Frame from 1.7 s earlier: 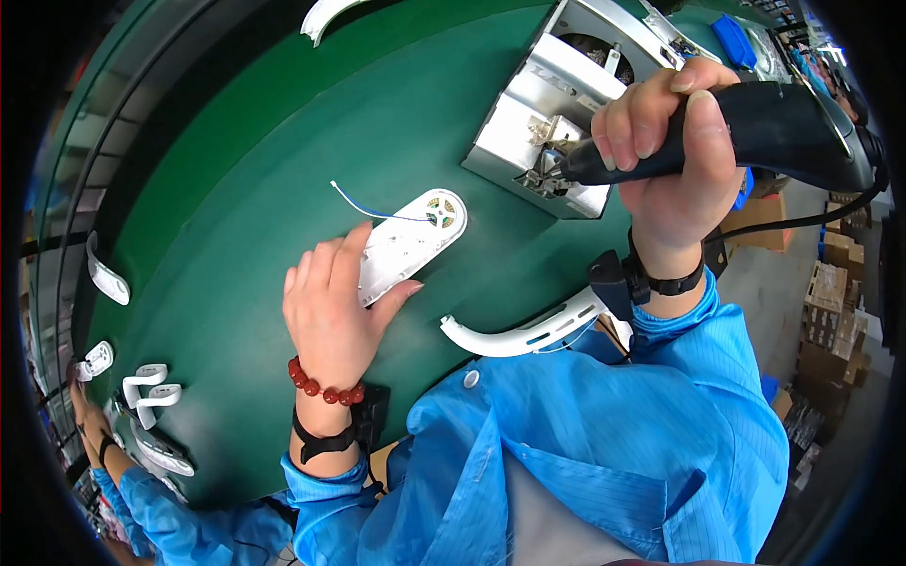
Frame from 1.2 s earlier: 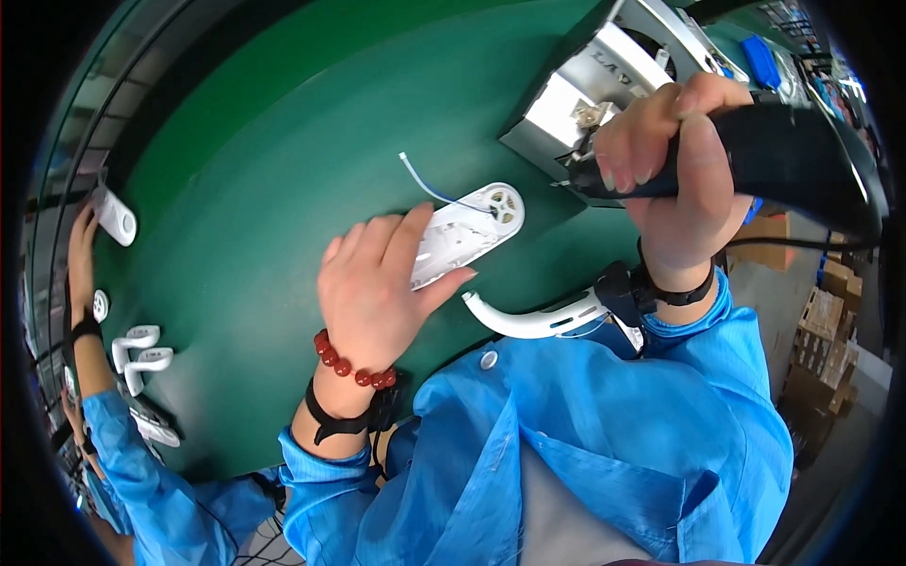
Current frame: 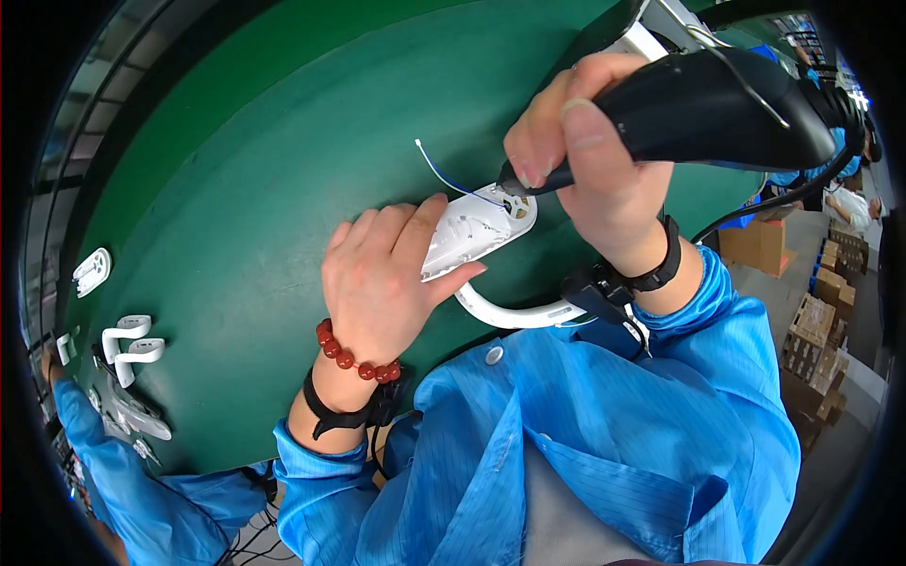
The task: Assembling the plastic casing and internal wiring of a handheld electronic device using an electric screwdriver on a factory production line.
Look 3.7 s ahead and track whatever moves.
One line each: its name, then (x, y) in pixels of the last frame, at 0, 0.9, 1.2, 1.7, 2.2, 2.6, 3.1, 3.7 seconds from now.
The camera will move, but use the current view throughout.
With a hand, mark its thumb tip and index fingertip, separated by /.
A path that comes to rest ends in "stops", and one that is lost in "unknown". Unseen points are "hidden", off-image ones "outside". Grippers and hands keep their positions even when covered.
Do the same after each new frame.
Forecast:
black electric screwdriver: (687, 116) (771, 163) (747, 135) (657, 192) (631, 176) (688, 228) (733, 115) (701, 154)
white plastic casing with blue wire: (464, 233) (437, 237) (436, 240) (443, 235) (438, 230) (439, 229) (441, 230) (447, 227)
white plastic casing with blue wire: (521, 314) (450, 342) (435, 337) stops
left hand: (467, 271)/(438, 204) (427, 386)/(426, 317) (432, 281)/(417, 213) (434, 267)/(425, 207) (428, 265)/(420, 206) (432, 263)/(419, 211) (439, 261)/(423, 205) (437, 262)/(426, 198)
right hand: (573, 118)/(562, 102) (757, 136)/(746, 111) (706, 110)/(695, 96) (651, 200)/(617, 150) (589, 202)/(574, 160) (608, 268)/(620, 200) (746, 102)/(715, 75) (725, 137)/(688, 103)

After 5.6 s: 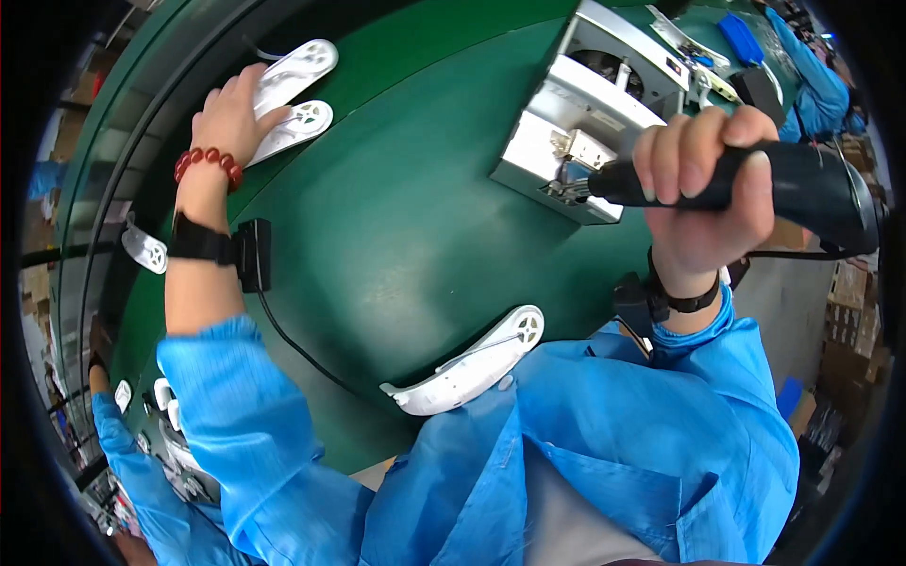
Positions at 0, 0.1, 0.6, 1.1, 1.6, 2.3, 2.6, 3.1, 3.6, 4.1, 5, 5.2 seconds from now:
black electric screwdriver: (739, 181) (742, 183) (747, 144) (682, 190) (530, 201) (617, 227) (757, 189) (755, 287) (611, 380) (583, 356) (778, 211) (760, 210)
white plastic casing with blue wire: (287, 130) (287, 130) (321, 95) (440, 279) (406, 309) (417, 304) (414, 311) (403, 335) (390, 333) (387, 335) (407, 331) (406, 328)
left hand: (279, 110)/(260, 68) (283, 101)/(269, 58) (285, 119)/(280, 108) (432, 315)/(418, 287) (428, 333)/(400, 282) (433, 332)/(403, 282) (427, 340)/(399, 286) (416, 349)/(387, 298) (419, 355)/(412, 325) (424, 356)/(410, 326) (424, 349)/(410, 321) (423, 348)/(409, 320)
right hand: (765, 169)/(741, 129) (741, 165)/(729, 130) (685, 120)/(677, 103) (678, 169)/(652, 138) (462, 202)/(461, 188) (541, 232)/(514, 225) (773, 148)/(741, 124) (737, 247)/(700, 222) (615, 405)/(588, 303) (532, 377)/(516, 299) (795, 173)/(769, 129) (782, 181)/(737, 142)

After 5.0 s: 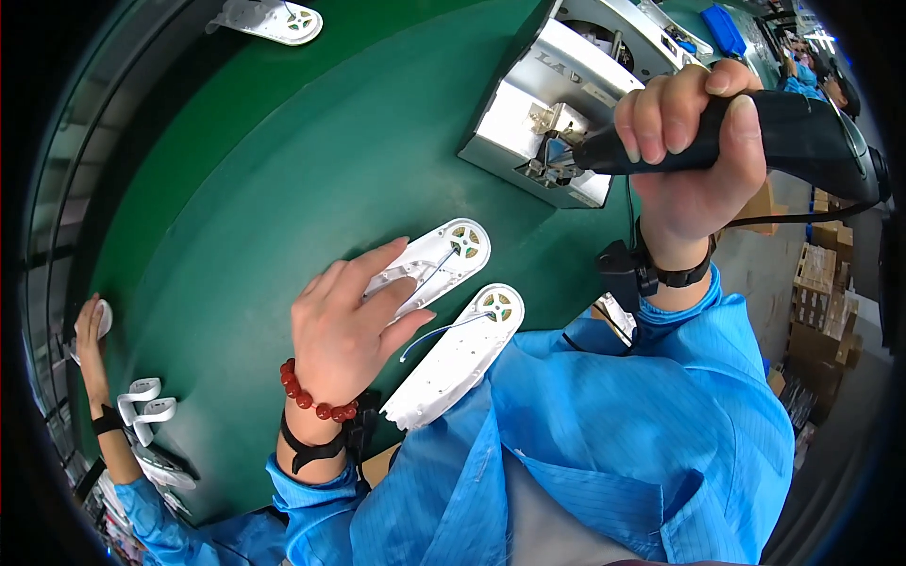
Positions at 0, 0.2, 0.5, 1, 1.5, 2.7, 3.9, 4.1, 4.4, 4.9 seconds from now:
black electric screwdriver: (736, 136) (721, 135) (670, 131) (519, 188) (511, 159) (694, 117) (664, 178) (593, 141) (515, 127) (480, 125)
white plastic casing with blue wire: (422, 273) (420, 268) (389, 264) (366, 288) (365, 279) (327, 15) (327, 15) (327, 15) hidden hidden
white plastic casing with blue wire: (268, 20) (268, 20) hidden hidden hidden hidden (359, 266) (367, 272) (373, 275) (376, 279)
left hand: (419, 319)/(404, 290) (417, 319)/(402, 289) (416, 311)/(403, 290) (427, 318)/(412, 295) (420, 311)/(400, 298) outside (380, 304)/(380, 292) (376, 302)/(368, 280) (382, 303)/(371, 272) (382, 301)/(374, 283)
right hand: (745, 106)/(720, 76) (736, 113)/(697, 86) (660, 107)/(637, 90) (473, 207)/(455, 154) (414, 213)/(417, 175) (700, 122)/(663, 89) (740, 169)/(679, 122) (567, 124)/(538, 85) (452, 136)/(447, 102) (406, 152)/(411, 128)

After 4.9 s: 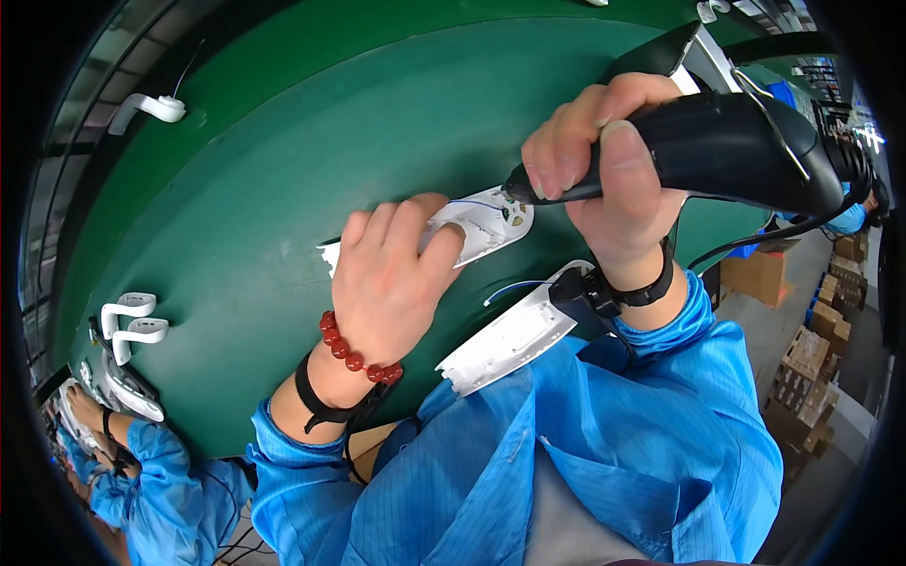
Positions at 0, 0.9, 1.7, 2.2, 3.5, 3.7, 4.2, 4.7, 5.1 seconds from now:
black electric screwdriver: (679, 150) (793, 210) (726, 265) (691, 242) (790, 206) (745, 240) (664, 203) (657, 211) (654, 212)
white plastic casing with blue wire: (439, 235) (458, 232) (480, 245) (480, 246) (475, 245) (481, 243) (475, 246) stops
left hand: (445, 261)/(446, 242) (438, 269)/(451, 224) (469, 275)/(464, 212) (470, 279)/(460, 218) (461, 282)/(454, 220) (470, 277)/(464, 217) (479, 277)/(465, 218) unknown
right hand: (594, 135)/(599, 110) (796, 192)/(787, 159) (737, 285)/(717, 220) (671, 253)/(648, 206) (780, 185)/(764, 162) (767, 233)/(749, 188) (620, 196)/(608, 150) (615, 204)/(598, 173) (582, 201)/(570, 207)

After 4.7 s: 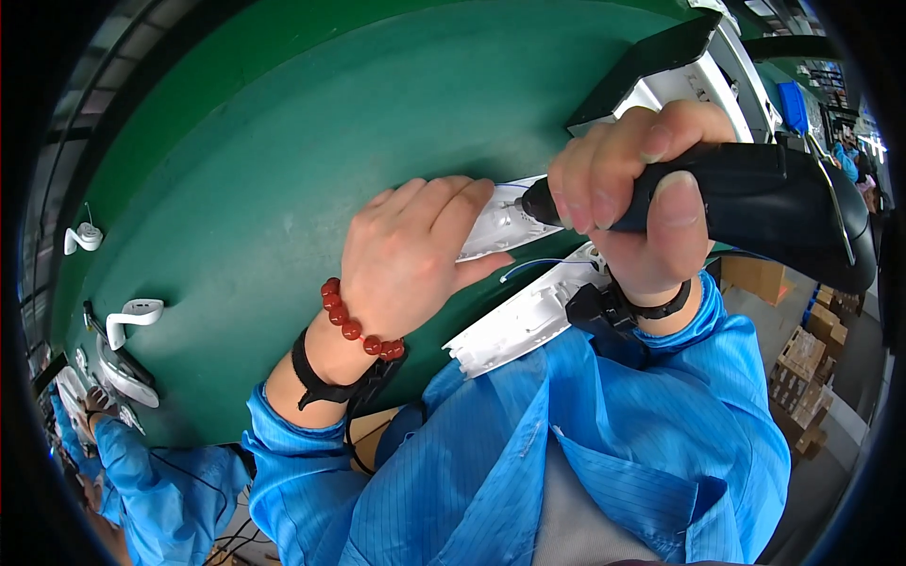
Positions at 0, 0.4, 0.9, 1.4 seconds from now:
black electric screwdriver: (708, 195) (704, 196) (736, 190) (821, 226)
white plastic casing with blue wire: (490, 225) (488, 227) (485, 222) outside
right hand: (667, 183)/(644, 149) (632, 177)/(611, 183) (588, 200)/(599, 131) (830, 232)/(814, 184)

